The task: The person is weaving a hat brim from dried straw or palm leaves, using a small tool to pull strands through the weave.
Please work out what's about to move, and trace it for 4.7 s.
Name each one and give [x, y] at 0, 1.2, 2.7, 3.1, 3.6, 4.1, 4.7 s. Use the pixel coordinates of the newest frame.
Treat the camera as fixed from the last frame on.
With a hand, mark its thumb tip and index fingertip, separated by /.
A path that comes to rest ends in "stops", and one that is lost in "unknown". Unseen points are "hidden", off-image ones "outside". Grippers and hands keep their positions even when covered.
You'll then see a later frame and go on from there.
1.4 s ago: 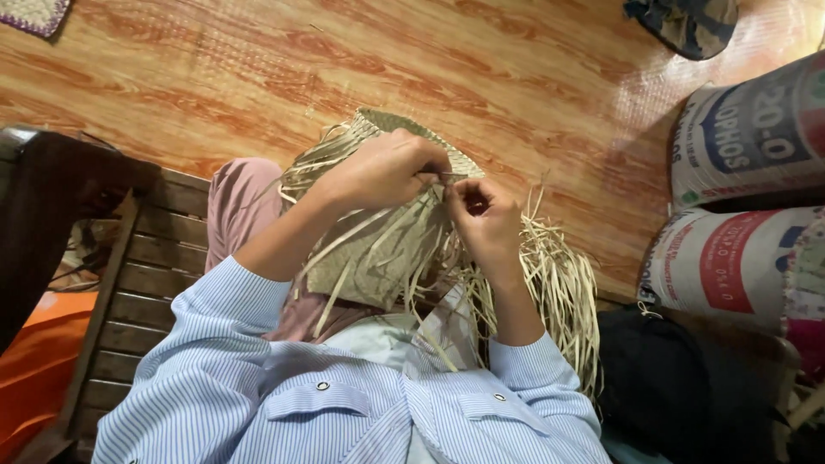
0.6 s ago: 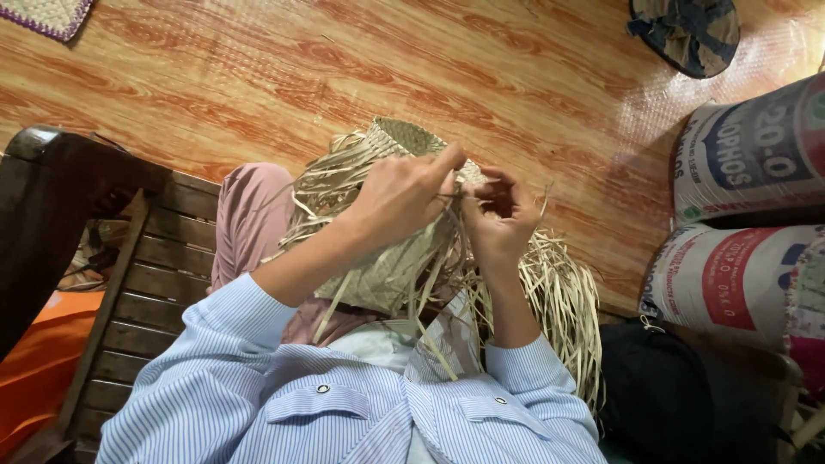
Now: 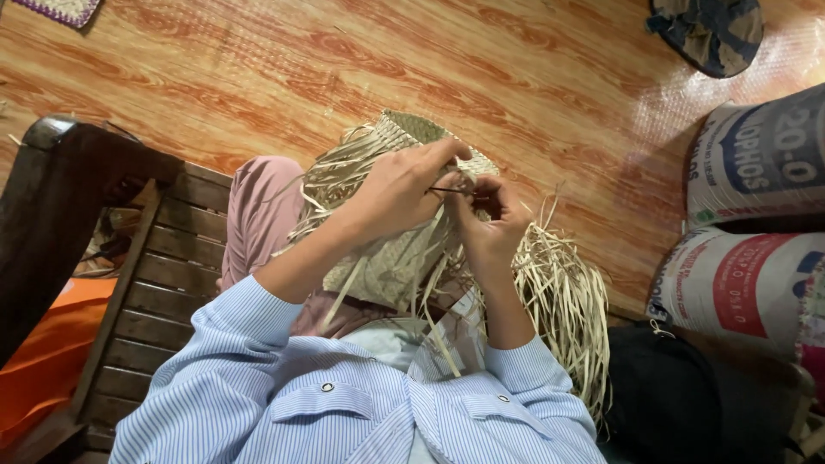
woven straw hat with loose strands: [397, 217] [411, 208] [395, 207] [393, 207] [410, 205] stops
small black weaving tool: [441, 189] [411, 202] [354, 211] [346, 217] [344, 224] [392, 204] [421, 203]
left hand: [459, 179]/[463, 158] [423, 192]/[414, 184] [352, 219]/[360, 212] [346, 225]/[355, 219] [362, 229]/[362, 222] [419, 207]/[414, 204] [434, 205]/[430, 201]
right hand: [447, 185]/[468, 182] [437, 194]/[460, 153] [440, 194]/[454, 163] [439, 191]/[452, 162] [450, 193]/[469, 172] [455, 204]/[464, 169] [456, 199]/[463, 161]

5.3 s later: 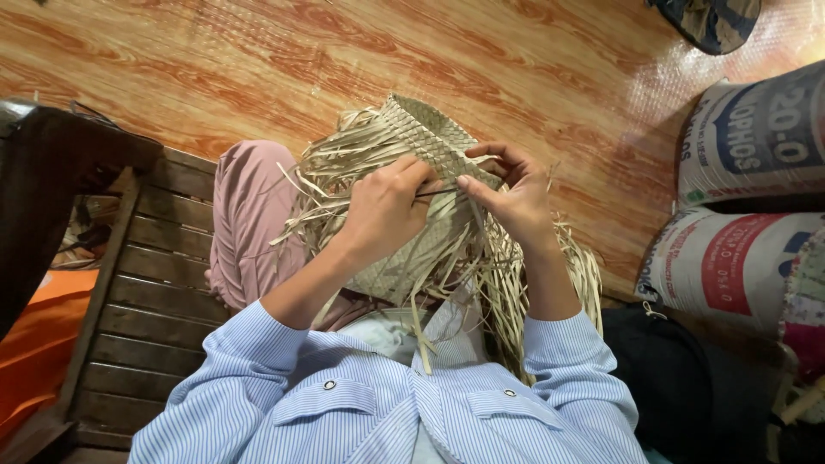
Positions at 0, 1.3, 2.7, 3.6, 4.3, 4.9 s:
woven straw hat with loose strands: [406, 204] [382, 213] [385, 203] [398, 209] [425, 215] [406, 224]
small black weaving tool: [428, 193] [413, 130] hidden [432, 179] [427, 184] [410, 173]
left hand: [436, 187]/[431, 186] [412, 167]/[425, 130] [382, 191]/[405, 185] [433, 184]/[428, 157] [466, 183]/[447, 154] [440, 174]/[417, 154]
right hand: [457, 179]/[469, 148] [441, 166]/[447, 167] [424, 167]/[427, 181] [453, 182]/[463, 181] [458, 203]/[470, 203] [554, 262]/[550, 265]

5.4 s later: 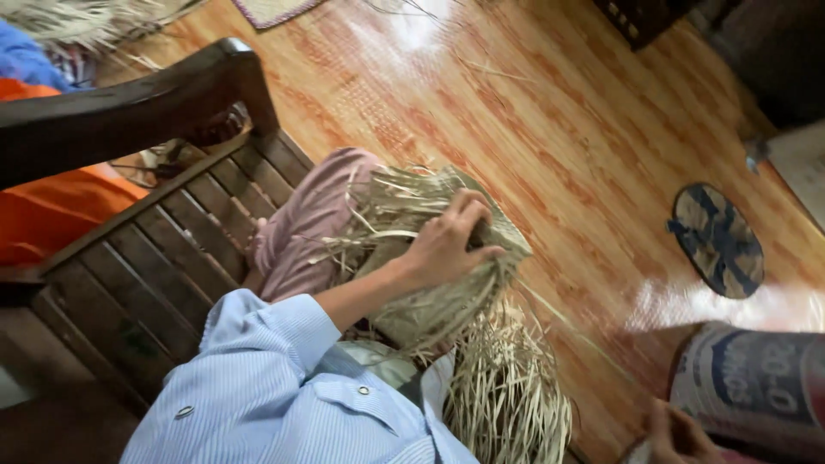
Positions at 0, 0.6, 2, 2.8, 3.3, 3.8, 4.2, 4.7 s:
woven straw hat with loose strands: [441, 262] [429, 225] [420, 199] [449, 234] [454, 209] [441, 189] stops
small black weaving tool: [480, 232] [452, 195] hidden hidden hidden hidden hidden hidden
left hand: [504, 255]/[483, 228] [459, 204]/[452, 176] [438, 197]/[458, 184] [520, 181]/[518, 181] [466, 192]/[465, 185] [435, 194]/[452, 190] [428, 191]/[447, 191] [453, 190]/[467, 188]
right hand: [656, 401]/[656, 406] [572, 246]/[580, 248] [476, 174]/[482, 170] [537, 195]/[541, 201] [509, 198]/[515, 196] [477, 180]/[484, 176] [478, 176]/[484, 173] [484, 186]/[491, 186]

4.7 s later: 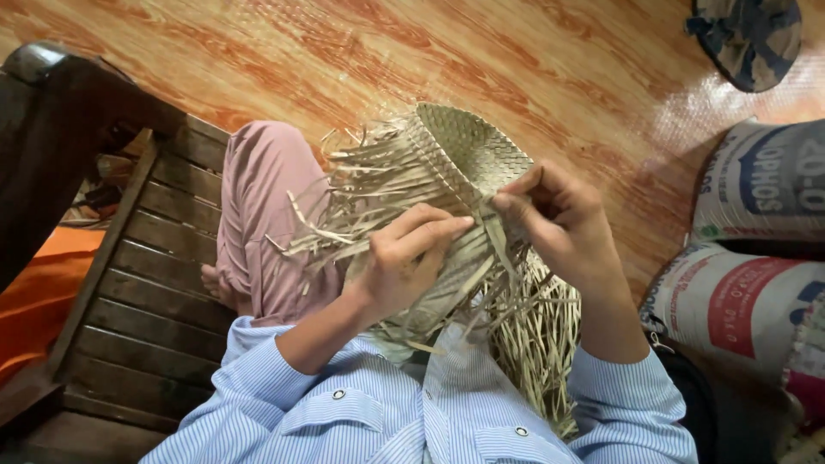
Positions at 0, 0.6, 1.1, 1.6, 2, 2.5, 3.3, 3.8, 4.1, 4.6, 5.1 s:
woven straw hat with loose strands: [432, 219] [425, 204] [424, 207] [423, 211] [423, 214] [420, 215] [423, 221] [416, 227] [422, 228] [424, 212] [425, 213]
small black weaving tool: hidden hidden hidden hidden [450, 205] hidden hidden [484, 141] hidden hidden hidden
left hand: [453, 225]/[472, 223] [451, 201]/[474, 193] [448, 207]/[473, 197] [445, 210]/[476, 199] [441, 218]/[476, 204] [434, 220]/[463, 208] [447, 201]/[468, 182] [490, 172]/[482, 177] [509, 152]/[495, 128] [427, 213]/[460, 199] [459, 204]/[473, 202]
right hand: [493, 201]/[501, 196] [502, 188]/[511, 185] [499, 188]/[497, 183] [509, 198]/[507, 185] [510, 199]/[506, 189] [501, 194]/[496, 189] [498, 185]/[499, 185] [497, 187]/[502, 185] [519, 172]/[521, 170] [496, 181]/[498, 163] [493, 188]/[497, 170]

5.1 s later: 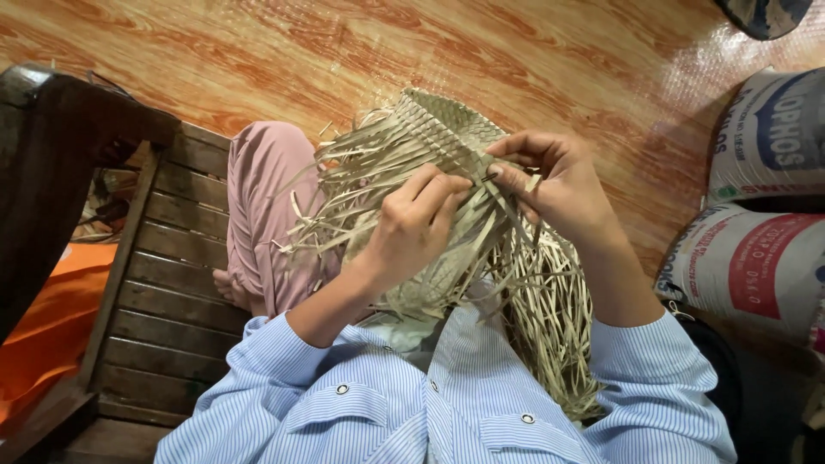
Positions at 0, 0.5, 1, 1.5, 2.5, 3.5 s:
woven straw hat with loose strands: [423, 204] [454, 215] [463, 227] [473, 231] [486, 234] [485, 239]
small black weaving tool: hidden [468, 207] [488, 213] [503, 196] [482, 224] hidden
left hand: [458, 191]/[472, 188] [485, 188]/[487, 183] [511, 192]/[515, 190] [507, 179]/[519, 176] [397, 112]/[406, 99] [504, 208]/[510, 185]
right hand: [491, 172]/[493, 152] [511, 170]/[507, 163] [499, 197]/[494, 175] [523, 182]/[522, 175] [555, 192]/[553, 190] [534, 206]/[526, 194]

